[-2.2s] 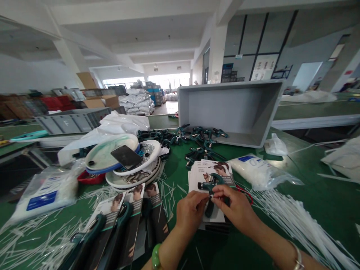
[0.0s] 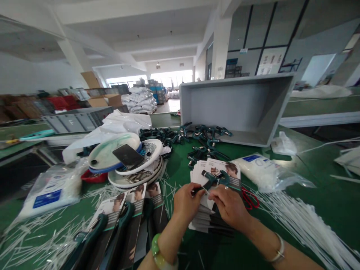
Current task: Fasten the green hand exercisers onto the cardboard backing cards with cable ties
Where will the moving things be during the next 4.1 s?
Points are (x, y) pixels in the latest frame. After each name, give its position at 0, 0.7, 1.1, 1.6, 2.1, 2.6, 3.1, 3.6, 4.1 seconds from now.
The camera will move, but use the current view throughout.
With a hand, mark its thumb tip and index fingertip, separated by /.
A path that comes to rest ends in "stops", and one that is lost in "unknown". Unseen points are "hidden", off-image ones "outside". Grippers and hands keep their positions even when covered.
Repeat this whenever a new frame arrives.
green hand exerciser: (214, 181) (216, 180) (215, 180) (222, 179) stops
printed backing card: (221, 187) (223, 189) (225, 193) (230, 196) (229, 194) (227, 195) stops
red-handled scissors: (247, 198) (247, 198) (245, 198) (248, 196) (270, 216) (256, 213) (243, 192) (240, 185) (240, 197)
white cable tie: (206, 191) (211, 194) (221, 201) stops
left hand: (202, 191)/(201, 188) (206, 185)/(203, 187) (208, 186)/(205, 183) (217, 186)/(218, 189) (216, 184)/(216, 187) (216, 187)/(216, 188) (214, 182)/(214, 188) (214, 182)/(214, 186) (209, 178)/(210, 182)
right hand: (213, 194)/(212, 199) (217, 197)/(214, 200) (257, 207)/(247, 196) (251, 203)/(248, 195) (282, 228)/(262, 205) (255, 211)/(259, 218) (256, 197)/(239, 186) (246, 190)/(234, 184) (244, 196)/(235, 191)

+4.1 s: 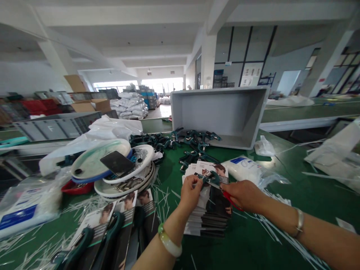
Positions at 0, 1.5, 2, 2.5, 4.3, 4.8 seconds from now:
green hand exerciser: (211, 181) (205, 183) (160, 199) (84, 228) stops
printed backing card: (214, 196) (210, 198) (168, 206) (92, 222) stops
red-handled scissors: (227, 196) (222, 186) (244, 193) (240, 192) stops
white cable tie: (211, 201) (199, 191) hidden hidden hidden hidden
left hand: (200, 180)/(201, 184) (197, 190)/(194, 191) unknown
right hand: (231, 195)/(224, 191) (221, 194)/(219, 191) (249, 194)/(242, 187) (247, 193)/(241, 190) (265, 203)/(265, 206) (289, 186)/(290, 190)

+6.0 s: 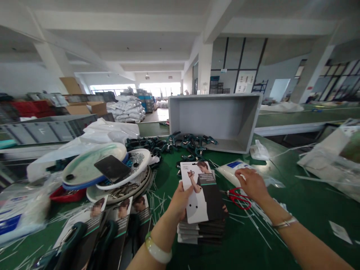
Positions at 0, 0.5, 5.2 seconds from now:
printed backing card: (202, 192) (199, 188) (210, 190)
white cable tie: (235, 173) (210, 197) hidden
right hand: (236, 173)/(237, 175) (219, 207)/(218, 209) (224, 170)/(217, 168)

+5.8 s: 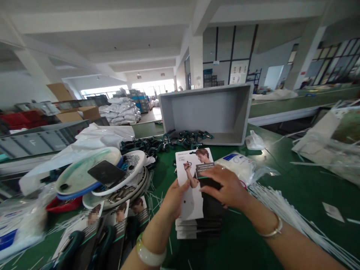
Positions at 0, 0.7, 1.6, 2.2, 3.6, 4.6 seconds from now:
printed backing card: (198, 184) (195, 190) (194, 187) (191, 187) (194, 178) (199, 173)
white cable tie: hidden hidden (208, 193) (201, 191) (180, 185) (205, 182)
left hand: (192, 180)/(191, 176) (185, 198)/(179, 185) (189, 202)/(181, 189) (182, 202)/(178, 189) (188, 186)/(175, 177) (201, 181)/(201, 188)
right hand: (206, 183)/(204, 175) (240, 202)/(237, 204) (205, 191)/(207, 193) (205, 193)/(205, 197) (201, 198)/(198, 185) (211, 185)/(205, 182)

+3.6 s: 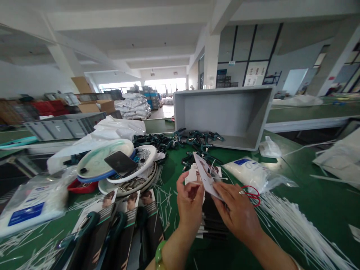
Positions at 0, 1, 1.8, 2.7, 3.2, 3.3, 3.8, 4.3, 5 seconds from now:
printed backing card: (208, 178) (212, 174) (195, 184) (203, 180) (204, 183) (204, 184) (206, 187) stops
green hand exerciser: hidden hidden hidden hidden (206, 173) (206, 180) stops
white cable tie: hidden hidden (197, 175) (206, 172) (206, 175) (206, 175) (206, 178) (204, 177) (204, 177)
white cable tie: (195, 183) (223, 182) hidden (213, 196) stops
left hand: (203, 185)/(189, 174) (219, 181)/(217, 188) (204, 189)/(196, 178) (193, 196)/(191, 182) (195, 199)/(192, 184) (190, 193)/(186, 180) (206, 171)/(205, 169) (204, 177)/(207, 175) (204, 176)/(208, 175)
right hand: (215, 198)/(211, 185) (228, 186)/(220, 183) (214, 201)/(207, 191) (215, 152)/(218, 150) (217, 172)/(215, 171) (214, 184)/(214, 180) (209, 186)/(206, 187) (204, 178)/(205, 183) (205, 179)/(205, 184)

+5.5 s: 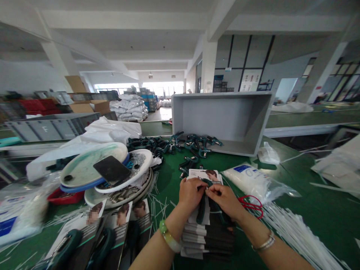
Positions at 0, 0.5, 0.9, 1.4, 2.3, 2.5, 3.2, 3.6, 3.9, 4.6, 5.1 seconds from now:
green hand exerciser: (206, 194) (206, 195) (208, 199) (202, 189) (209, 202) (207, 199) stops
white cable tie: (205, 188) (207, 188) (211, 187) (202, 194) (211, 199) (211, 199) (211, 199) (211, 199) (211, 199) (211, 199) hidden
white cable tie: (214, 208) (214, 208) (214, 208) (214, 208) (214, 208) (203, 210) (208, 211) (207, 203) (207, 202) (207, 206) (209, 204)
left hand: (205, 187)/(209, 186) (207, 187)/(209, 189) (208, 188)/(213, 191) (201, 196)/(201, 190) (193, 195)/(185, 185) (190, 211)/(190, 209) (202, 212)/(205, 209) (203, 210)/(207, 208) (203, 210)/(207, 208) (205, 211)/(208, 208) (206, 209)/(207, 208)
right hand: (206, 190)/(209, 197) (208, 192)/(208, 195) (206, 189)/(204, 192) (205, 194)/(204, 196) (222, 223)/(220, 217) (223, 220)/(220, 224) (214, 218)/(212, 218) (211, 209)/(210, 212) (212, 207)/(210, 212) (211, 211)/(207, 212) (214, 197)/(213, 201)

